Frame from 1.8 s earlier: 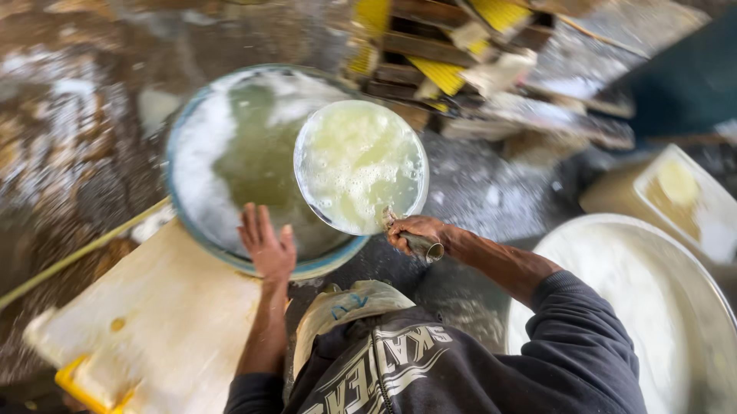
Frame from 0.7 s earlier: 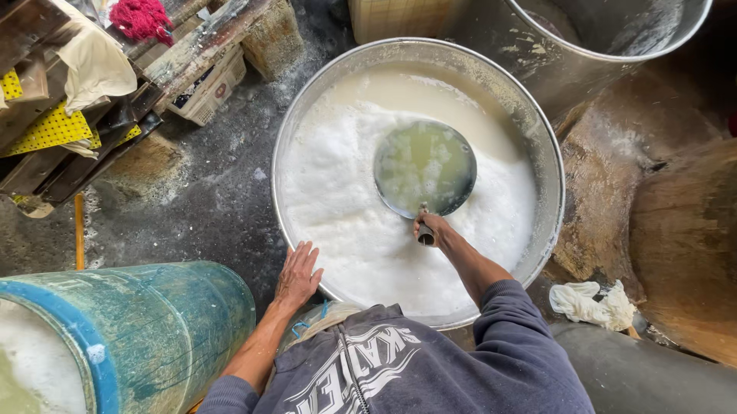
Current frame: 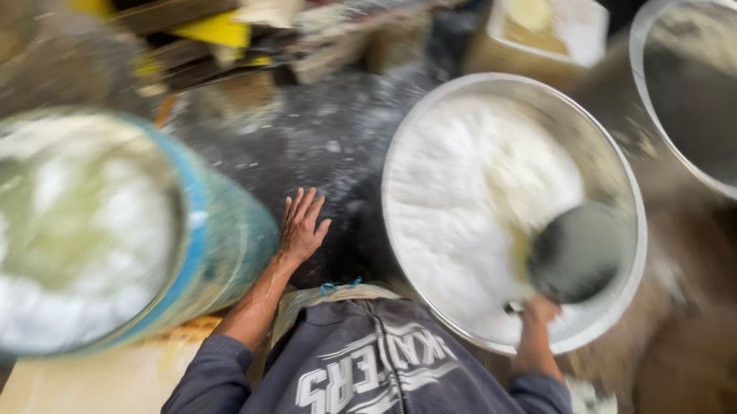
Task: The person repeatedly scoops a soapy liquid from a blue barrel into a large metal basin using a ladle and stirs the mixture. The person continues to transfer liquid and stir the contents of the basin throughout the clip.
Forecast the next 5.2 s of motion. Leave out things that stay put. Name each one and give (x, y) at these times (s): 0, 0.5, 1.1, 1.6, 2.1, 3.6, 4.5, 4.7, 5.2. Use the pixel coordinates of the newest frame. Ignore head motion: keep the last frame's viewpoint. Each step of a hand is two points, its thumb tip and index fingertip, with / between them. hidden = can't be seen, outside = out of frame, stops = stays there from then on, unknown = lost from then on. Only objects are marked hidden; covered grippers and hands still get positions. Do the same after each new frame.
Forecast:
large metal ladle: (580, 254) (370, 118) (107, 179) (104, 207) (214, 174) (535, 232) (547, 197) (534, 169) (481, 146)
left hand: (327, 222)/(320, 198) (158, 287)/(132, 281) (143, 273)/(115, 275) (131, 268)/(79, 274) (152, 268)/(108, 268) (399, 236)/(404, 215) (376, 245)/(388, 218) (376, 246)/(388, 219) (367, 242)/(376, 214)
right hand: (518, 270)/(515, 272) (358, 202)/(359, 208) (166, 189)/(177, 185) (167, 226)/(174, 230) (277, 206)/(280, 211) (495, 258)/(496, 257) (540, 230)/(544, 230) (533, 199)/(533, 201) (488, 171)/(500, 169)

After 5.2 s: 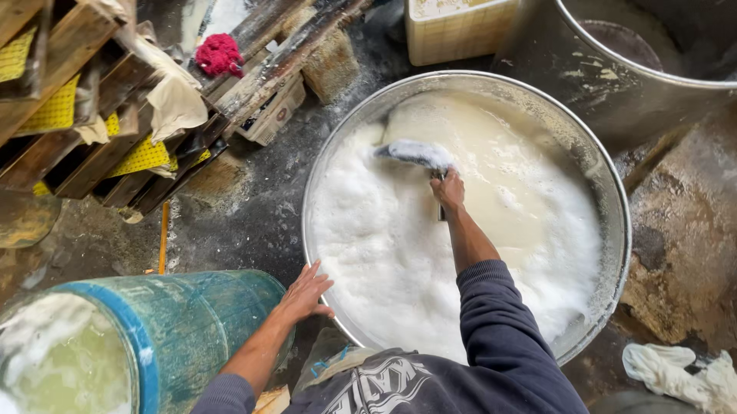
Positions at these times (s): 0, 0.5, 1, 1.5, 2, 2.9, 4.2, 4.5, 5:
large metal ladle: (415, 155) (455, 215) (517, 277) (489, 190) (415, 143) (513, 250) (403, 141) (423, 172) (513, 209)
left hand: (329, 318)/(331, 282) (326, 312)/(331, 275) (328, 317)/(332, 277) (331, 313)/(337, 275) (333, 324)/(337, 281) (335, 314)/(340, 276) (333, 315)/(337, 272) (339, 306)/(343, 266) (358, 275)/(359, 246)
right hand: (433, 178)/(447, 168) (472, 238)/(486, 229) (529, 322)/(538, 318) (485, 234)/(484, 234) (439, 169)/(446, 162) (529, 280)/(548, 276) (431, 161)/(436, 158) (442, 181)/(451, 173) (531, 231)/(543, 230)

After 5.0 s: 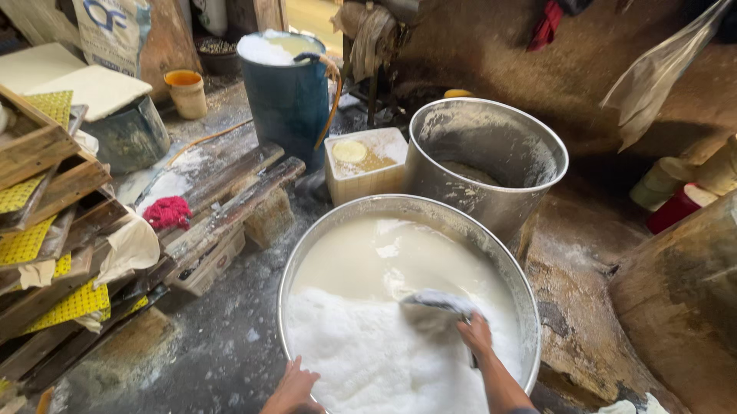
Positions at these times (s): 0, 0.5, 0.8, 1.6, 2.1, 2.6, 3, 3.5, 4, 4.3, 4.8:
large metal ladle: (439, 305) (475, 330) (436, 286) (354, 292) (415, 340) (453, 358) (406, 293) (338, 277) (379, 316) (427, 342) (441, 345)
left hand: (320, 410)/(316, 379) (330, 392)/(328, 373) (325, 388)/(324, 378) outside/(301, 405) outside/(302, 411) outside/(305, 406) outside/(301, 404) outside/(300, 405) outside/(302, 401) outside/(305, 404) outside/(303, 407)
right hand: (457, 318)/(466, 316) (483, 335)/(481, 339) (442, 321)/(441, 324) (373, 299)/(377, 292) (433, 357)/(443, 349) (473, 409)/(476, 402) (419, 333)/(419, 332) (360, 288)/(365, 284) (397, 326)/(403, 315) (447, 363)/(453, 357) (457, 388)/(459, 384)

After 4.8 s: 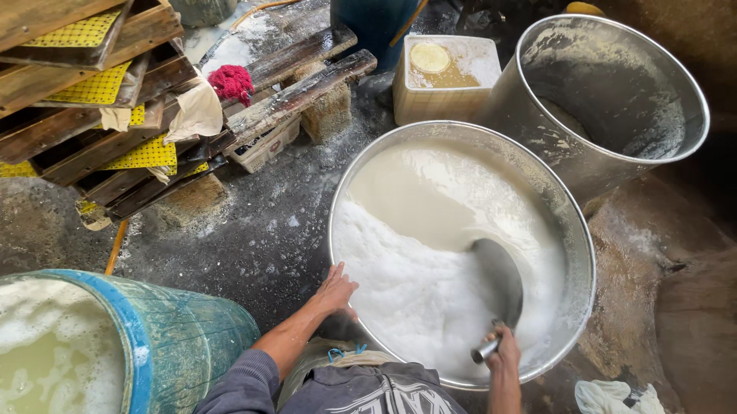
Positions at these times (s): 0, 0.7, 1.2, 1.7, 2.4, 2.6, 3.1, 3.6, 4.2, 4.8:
large metal ladle: (496, 282) (430, 189) (436, 219) (510, 307) (536, 279) (538, 239) (480, 184) (481, 245) (518, 317) (509, 212)
left hand: (353, 322)/(355, 288) (358, 319)/(362, 285) (365, 316)/(369, 281) (374, 302)/(384, 278) (382, 291)/(385, 279) (375, 288)/(382, 274) (370, 287)/(379, 270) (371, 288)/(383, 270) (373, 289)/(384, 270) (371, 273)/(382, 254)
right hand: (498, 322)/(500, 319) (452, 203)/(454, 202) (454, 232)/(459, 228) (519, 337)/(528, 341) (517, 307)/(518, 305) (524, 268)/(526, 268) (499, 203)/(501, 207) (494, 262)/(500, 257) (522, 360)/(529, 357) (513, 244)/(512, 246)

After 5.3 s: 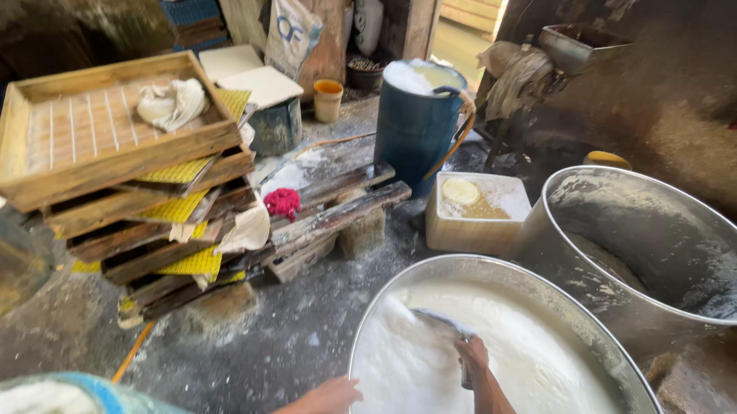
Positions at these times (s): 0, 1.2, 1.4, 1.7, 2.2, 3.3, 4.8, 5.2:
large metal ladle: (440, 324) (329, 318) (169, 353) outside outside (229, 405) (496, 380) (508, 350)
left hand: (357, 413)/(367, 396) outside outside outside outside outside outside outside
right hand: (456, 340)/(461, 338) (339, 388)/(341, 389) outside outside outside outside outside outside

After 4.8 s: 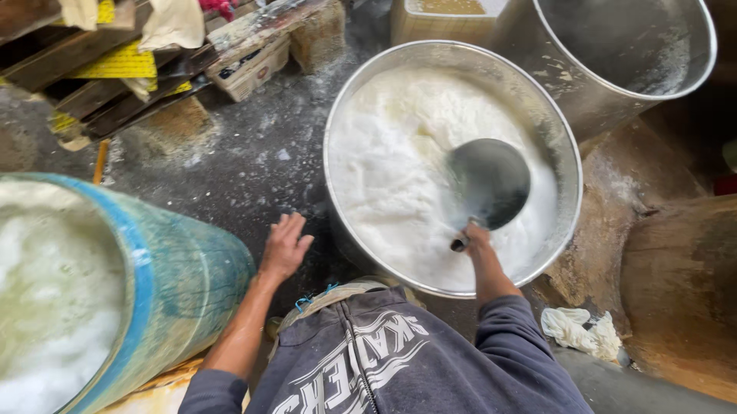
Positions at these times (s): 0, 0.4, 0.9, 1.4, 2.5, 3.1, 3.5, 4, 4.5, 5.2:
large metal ladle: (486, 184) (514, 149) outside (1, 279) (151, 230) (361, 181) (393, 188) (460, 196) (181, 126) outside
left hand: (309, 238)/(300, 218) (91, 331)/(67, 326) (24, 374)/(15, 385) (1, 389)/outside (0, 371)/outside (83, 311)/(53, 310) (108, 297)/(67, 300) (60, 319)/(65, 327) (13, 348)/(18, 354) outside
right hand: (462, 221)/(463, 220) (451, 211)/(452, 208) (100, 275)/(109, 278) (74, 289)/(87, 284) (209, 269)/(213, 272) (358, 231)/(360, 232) (374, 228)/(377, 227) (448, 242)/(451, 248) (212, 211)/(213, 221) (50, 282)/(67, 281)

